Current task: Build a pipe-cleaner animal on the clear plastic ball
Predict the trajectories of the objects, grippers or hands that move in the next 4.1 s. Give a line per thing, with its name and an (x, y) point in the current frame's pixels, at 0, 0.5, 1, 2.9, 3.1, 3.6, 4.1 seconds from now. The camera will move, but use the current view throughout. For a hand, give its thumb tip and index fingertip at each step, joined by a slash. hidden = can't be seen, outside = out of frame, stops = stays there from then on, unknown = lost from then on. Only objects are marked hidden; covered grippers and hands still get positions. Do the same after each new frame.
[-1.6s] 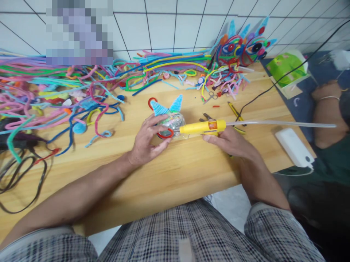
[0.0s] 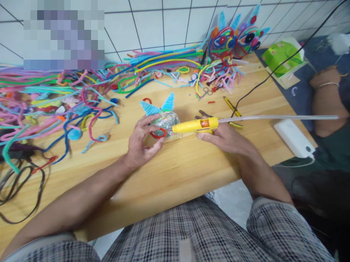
yellow hot glue gun: (197, 125) (197, 125) (198, 124) (263, 94) (265, 97) (248, 113) (248, 113)
right hand: (193, 135)/(194, 134) (193, 135)/(194, 134) (193, 135)/(190, 132) (255, 98)/(255, 99) (254, 106)/(261, 105) (177, 132)/(174, 123) (170, 132)/(163, 127)

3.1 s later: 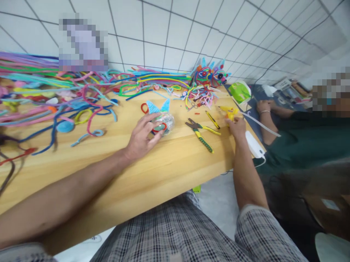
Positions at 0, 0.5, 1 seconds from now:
yellow hot glue gun: (232, 114) (223, 116) (223, 116)
right hand: (226, 120)/(230, 119) (174, 129)/(173, 121) (167, 130)/(162, 125)

